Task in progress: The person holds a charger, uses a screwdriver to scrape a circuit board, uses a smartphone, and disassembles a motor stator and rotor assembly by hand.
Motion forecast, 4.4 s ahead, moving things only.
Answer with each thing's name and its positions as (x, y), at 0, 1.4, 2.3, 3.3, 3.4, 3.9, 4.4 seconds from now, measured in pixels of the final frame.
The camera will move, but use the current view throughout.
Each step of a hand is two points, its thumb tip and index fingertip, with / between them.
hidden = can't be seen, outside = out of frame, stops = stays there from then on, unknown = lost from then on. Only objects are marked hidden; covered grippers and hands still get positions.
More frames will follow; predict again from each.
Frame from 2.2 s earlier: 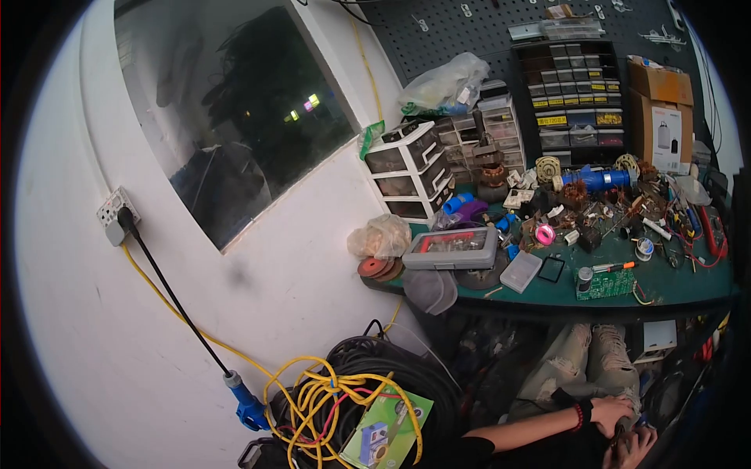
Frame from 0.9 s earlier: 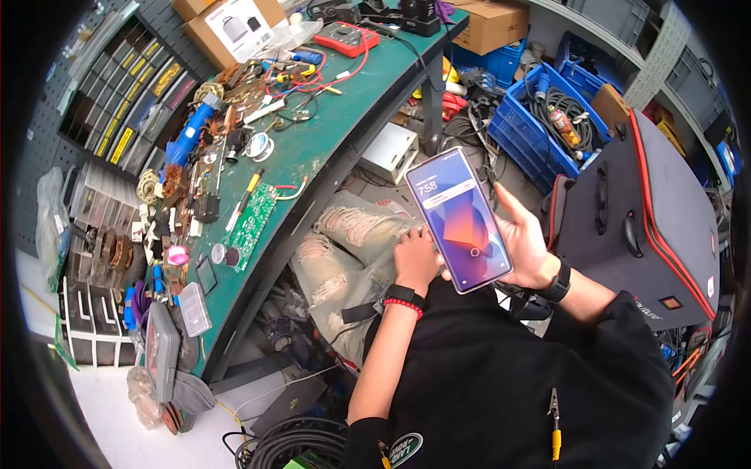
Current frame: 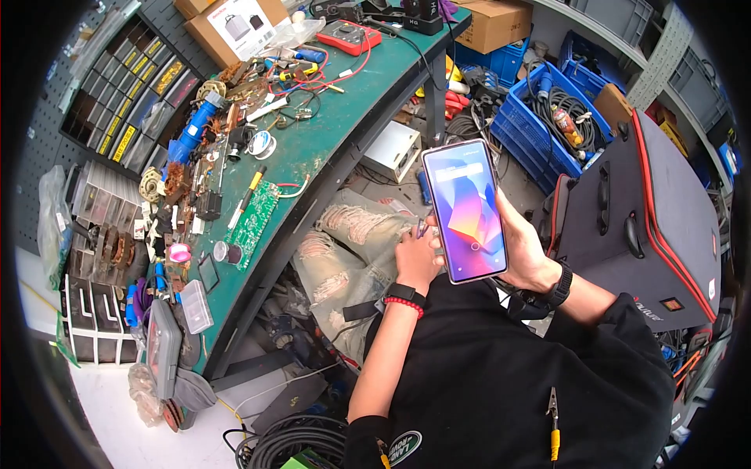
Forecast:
smartphone: (465, 211) (470, 226) (462, 227) (454, 220) (454, 221) (466, 244) (455, 250)
right hand: (488, 202)/(447, 199) (470, 226)/(448, 216) (492, 199)/(443, 210) (488, 216)/(440, 225) (488, 217)/(439, 223) (488, 194)/(447, 222) (448, 203)/(426, 218)

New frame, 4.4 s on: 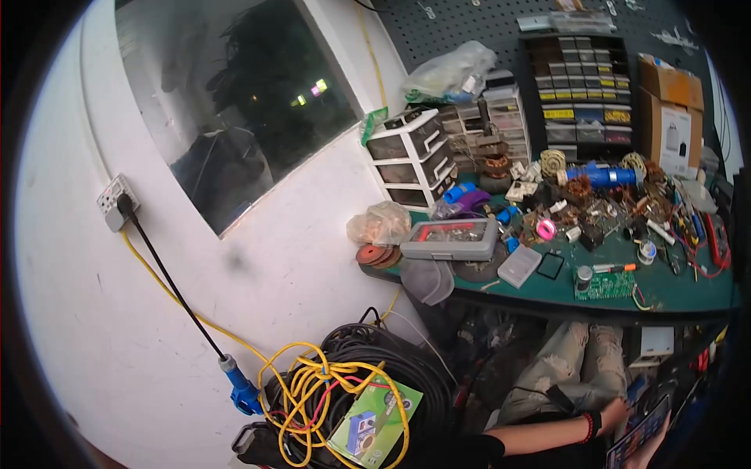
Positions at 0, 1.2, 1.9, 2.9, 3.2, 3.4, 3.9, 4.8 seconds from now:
smartphone: (640, 433) (593, 341) (577, 369) (572, 368) (573, 374) (576, 373) (579, 372) (583, 366)
right hand: (669, 406)/(655, 401) (619, 342)/(581, 329) (605, 347)/(569, 348) (576, 380)/(557, 365) (586, 374)/(561, 364) (584, 372)/(563, 366) (602, 366)/(572, 358) (591, 372)/(572, 358)

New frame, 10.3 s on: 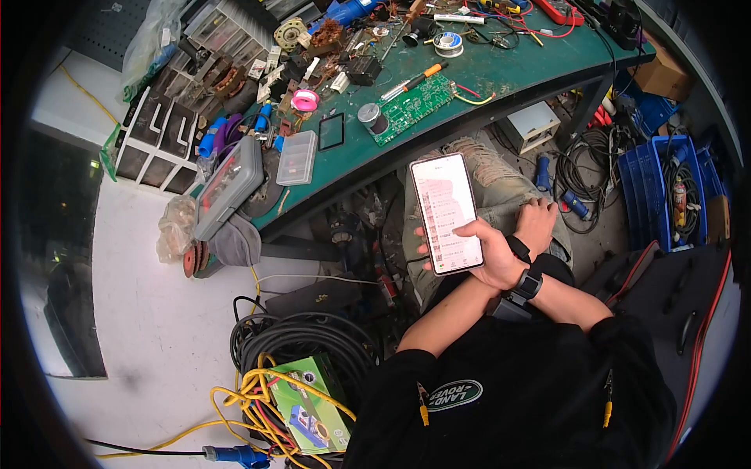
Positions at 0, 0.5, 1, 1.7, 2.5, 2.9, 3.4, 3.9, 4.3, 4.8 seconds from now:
smartphone: (447, 213) (446, 213) (446, 213) (447, 213) (447, 214) (448, 217) (447, 217) (450, 236) (471, 210) (465, 208)
right hand: (459, 217)/(428, 209) (459, 227)/(428, 209) (459, 219)/(427, 211) (459, 225)/(428, 209) (463, 222)/(428, 210) (469, 200)/(429, 208) (468, 201)/(430, 201) (465, 203)/(437, 209) (490, 160)/(461, 181) (497, 168)/(454, 178)

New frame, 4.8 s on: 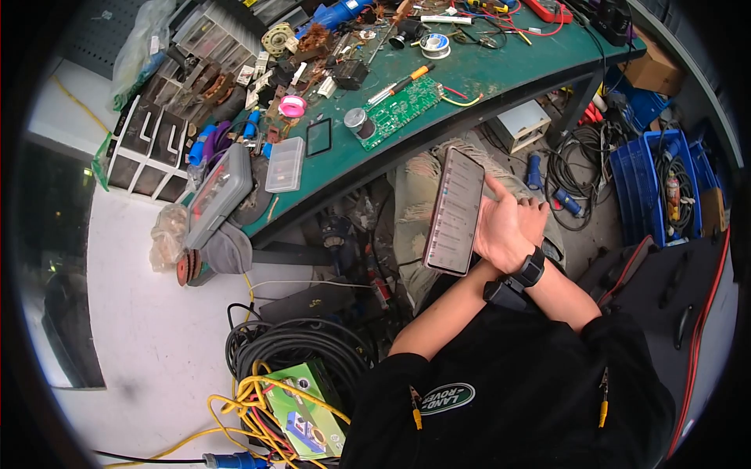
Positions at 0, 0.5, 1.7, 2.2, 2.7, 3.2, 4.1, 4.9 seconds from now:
smartphone: (454, 211) (438, 216) (470, 224) (456, 209) (453, 199) (450, 204) (453, 216) (453, 232)
right hand: (485, 170)/(442, 181) (462, 199)/(414, 199) (479, 167)/(459, 182) (486, 176)/(444, 177) (476, 199)/(427, 192) (475, 239)/(430, 193) (475, 210)/(429, 194) (475, 187)/(428, 198)

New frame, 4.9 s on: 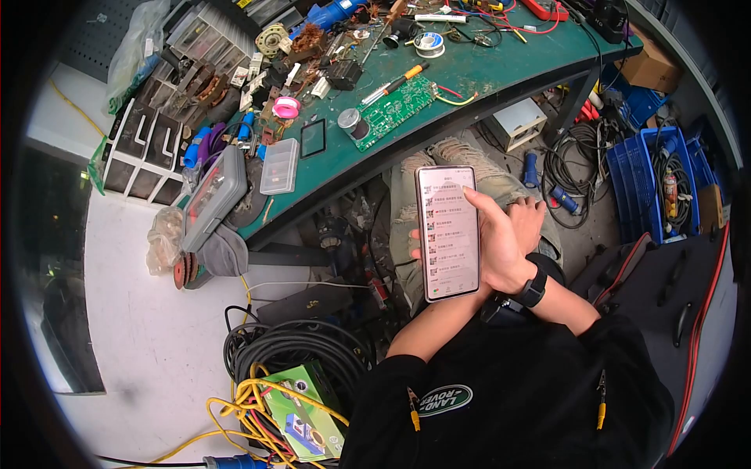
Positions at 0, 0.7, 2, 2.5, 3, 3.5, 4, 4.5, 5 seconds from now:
smartphone: (448, 233) (444, 213) (437, 224) stops
right hand: (470, 188)/(422, 199) (475, 183)/(421, 190) (454, 211)/(414, 208) (456, 246)/(416, 211) (458, 243)/(418, 206) (455, 228)/(415, 207) (455, 223)/(414, 206) (456, 217)/(414, 209) (460, 213)/(415, 213)

